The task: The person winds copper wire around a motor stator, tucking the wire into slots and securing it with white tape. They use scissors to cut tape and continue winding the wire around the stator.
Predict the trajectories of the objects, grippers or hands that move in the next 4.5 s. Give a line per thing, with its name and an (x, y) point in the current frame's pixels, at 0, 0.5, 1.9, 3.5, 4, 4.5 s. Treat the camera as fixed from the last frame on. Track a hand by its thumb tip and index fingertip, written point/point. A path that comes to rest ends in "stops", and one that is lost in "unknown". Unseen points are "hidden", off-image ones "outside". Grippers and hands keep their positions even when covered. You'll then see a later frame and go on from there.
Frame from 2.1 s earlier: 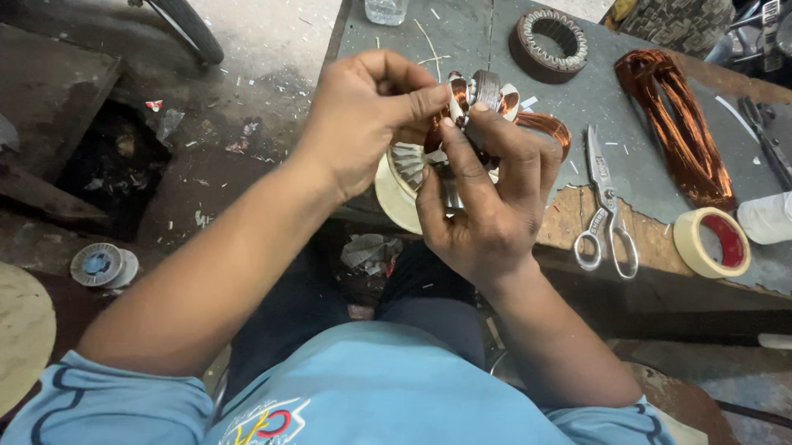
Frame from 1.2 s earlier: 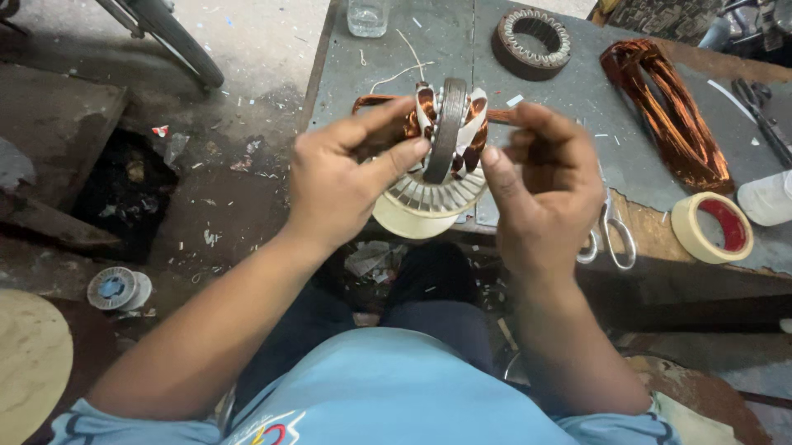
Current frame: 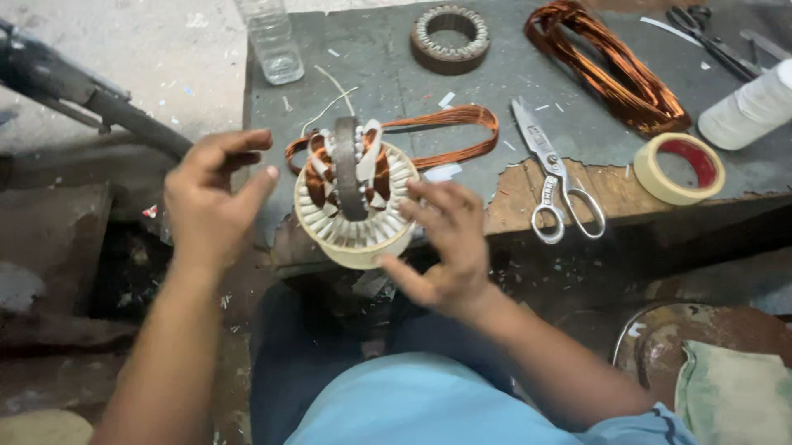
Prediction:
thin copper wire coil loop: (415, 136) (428, 134) (434, 68) (184, 128) (126, 138) (128, 141)
left hand: (281, 170)/(269, 132) (372, 138)/(369, 119) (365, 69)/(363, 63) (146, 216)/(155, 196) (61, 285)/(89, 264) (67, 210)/(68, 201)
right hand: (383, 253)/(408, 196) (488, 192)/(494, 177) (470, 199)/(480, 160) (244, 45)/(264, 37) outside unknown

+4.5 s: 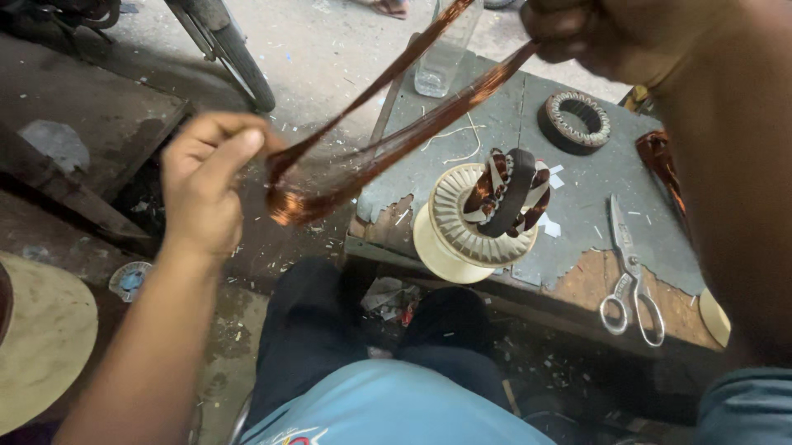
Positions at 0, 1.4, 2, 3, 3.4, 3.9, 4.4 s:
thin copper wire coil loop: (390, 117) (334, 127) (371, 136) (592, 199) (610, 248) (585, 270) (581, 260)
left hand: (258, 142)/(261, 134) (428, 199)/(438, 184) (433, 189)/(439, 178) (445, 204)/(459, 184) (450, 193)/(475, 181) (444, 183)/(471, 177) (442, 178)/(467, 175)

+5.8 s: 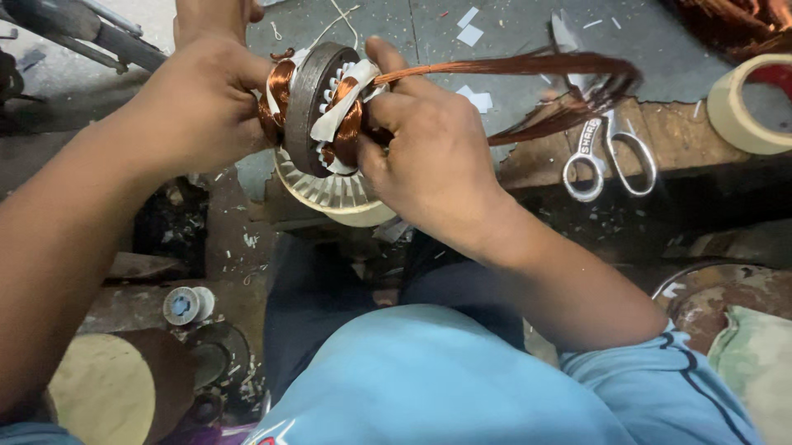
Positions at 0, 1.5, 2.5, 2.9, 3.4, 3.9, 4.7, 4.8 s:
thin copper wire coil loop: (514, 96) (497, 106) (500, 73) (461, 92) (457, 96) (464, 97) (480, 76) (479, 69)
small white insulation paper piece: hidden hidden hidden hidden hidden (444, 188) (349, 145) hidden
left hand: (285, 132)/(301, 108) (273, 148)/(293, 126) (335, 185)/(302, 135) (345, 168)/(316, 121) (340, 179)/(311, 128) (331, 179)/(315, 131) (335, 191)/(311, 135) (338, 192)/(311, 135)
right hand: (369, 143)/(377, 132) (359, 147)/(366, 135) (395, 141)/(394, 119) (439, 205)/(446, 170) (453, 192)/(459, 168) (452, 195)/(455, 178) (366, 151)/(367, 120) (352, 149)/(347, 117)

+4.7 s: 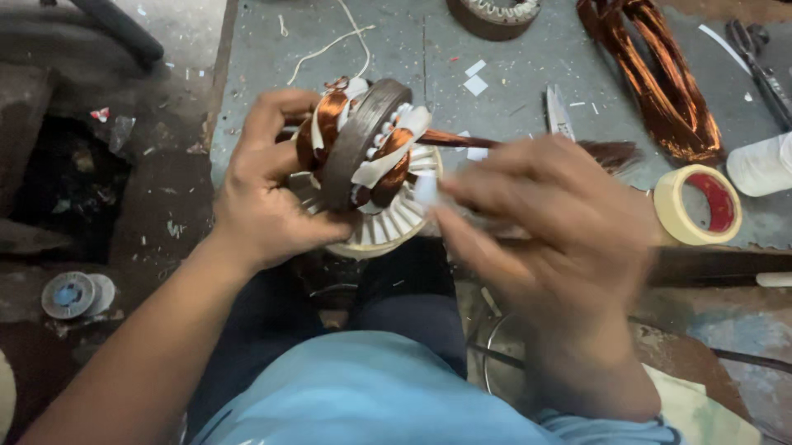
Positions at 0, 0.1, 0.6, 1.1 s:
motor stator with copper windings: (364, 143) (366, 146) (390, 141) (395, 138)
thin copper wire coil loop: (520, 148) (525, 145) (479, 132) (476, 116)
left hand: (352, 216)/(345, 157) (356, 218)/(347, 158) (370, 211)/(350, 159) (379, 207)/(362, 151)
right hand: (438, 198)/(455, 173) (415, 190)/(426, 162) (415, 185)/(418, 164) (411, 167)/(425, 154)

